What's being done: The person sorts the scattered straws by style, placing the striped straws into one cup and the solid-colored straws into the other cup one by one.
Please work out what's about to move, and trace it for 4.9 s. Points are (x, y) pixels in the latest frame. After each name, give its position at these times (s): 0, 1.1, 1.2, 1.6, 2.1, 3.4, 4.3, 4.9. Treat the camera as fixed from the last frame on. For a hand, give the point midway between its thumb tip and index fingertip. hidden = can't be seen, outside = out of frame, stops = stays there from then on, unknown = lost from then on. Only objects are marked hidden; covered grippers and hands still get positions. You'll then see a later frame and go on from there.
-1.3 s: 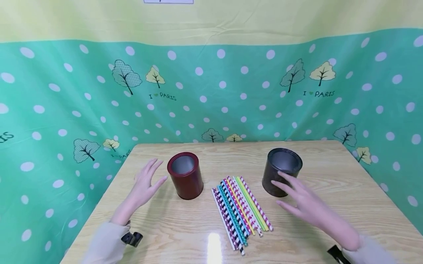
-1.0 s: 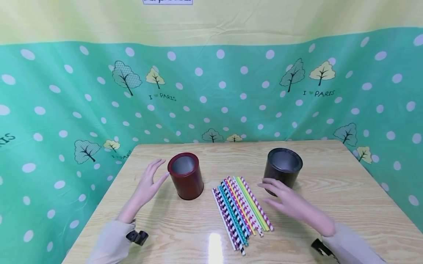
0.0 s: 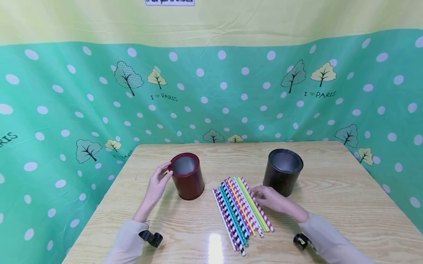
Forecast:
pink and white striped straw: (257, 203) (257, 203) (257, 203) (254, 199) (240, 188) (214, 163) (205, 150) (193, 166)
right hand: (250, 197) (248, 199) (248, 199) (247, 193) (235, 183) (212, 159) (202, 149) (203, 156)

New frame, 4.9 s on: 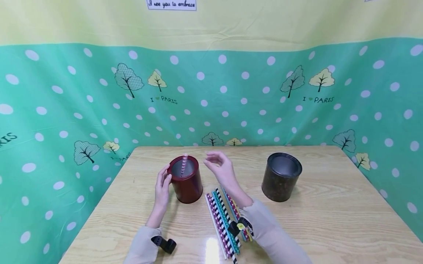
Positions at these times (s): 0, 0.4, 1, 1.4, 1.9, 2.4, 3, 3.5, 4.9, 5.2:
solid yellow straw: (250, 209) (250, 209) (250, 209) (250, 209) (250, 209) (250, 209) (250, 208) (252, 208) (247, 203) (245, 200)
right hand: (203, 159) (211, 172) (223, 182) (230, 186) (237, 189) (239, 194) (240, 196) (241, 198) (239, 189) (239, 186)

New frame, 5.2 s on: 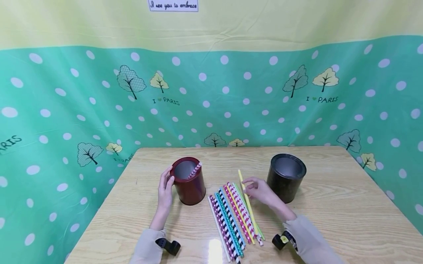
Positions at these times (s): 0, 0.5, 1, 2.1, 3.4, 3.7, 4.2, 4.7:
solid yellow straw: (249, 202) (243, 199) (237, 195) (222, 175) (202, 162) (193, 170) stops
right hand: (242, 188) (238, 185) (234, 181) (225, 165) (206, 158) (209, 161) (223, 176) (230, 188)

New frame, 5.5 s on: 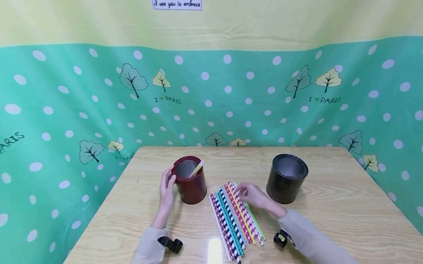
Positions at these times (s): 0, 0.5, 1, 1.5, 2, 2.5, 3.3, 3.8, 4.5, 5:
white straw with pink spots: (247, 213) (247, 213) (248, 213) (251, 212) (251, 212) (250, 210) (248, 206) (244, 200) (235, 188) (226, 178)
right hand: (236, 197) (236, 199) (237, 201) (236, 202) (236, 202) (237, 199) (236, 193) (235, 185) (232, 176) (230, 167)

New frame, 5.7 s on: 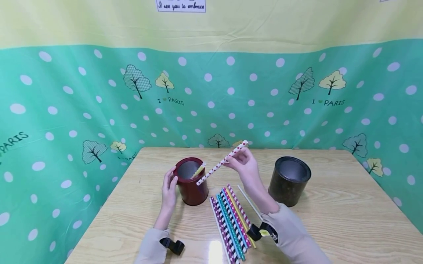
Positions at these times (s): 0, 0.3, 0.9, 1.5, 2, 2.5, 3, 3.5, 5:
white straw with pink spots: (222, 163) (218, 157) (212, 153) (198, 169) stops
right hand: (229, 156) (223, 153) (215, 148) (217, 152) (222, 175) (230, 190) (233, 197) (233, 201) (233, 205)

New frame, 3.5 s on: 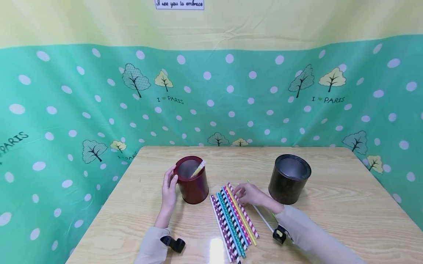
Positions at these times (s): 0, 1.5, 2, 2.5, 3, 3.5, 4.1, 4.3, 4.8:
pink and white striped straw: (243, 210) (246, 211) (247, 208) (244, 204) (240, 201) (234, 196) (228, 187) (226, 185) (225, 175)
right hand: (233, 199) (233, 203) (237, 198) (236, 192) (234, 189) (231, 185) (227, 180) (226, 178) (226, 170)

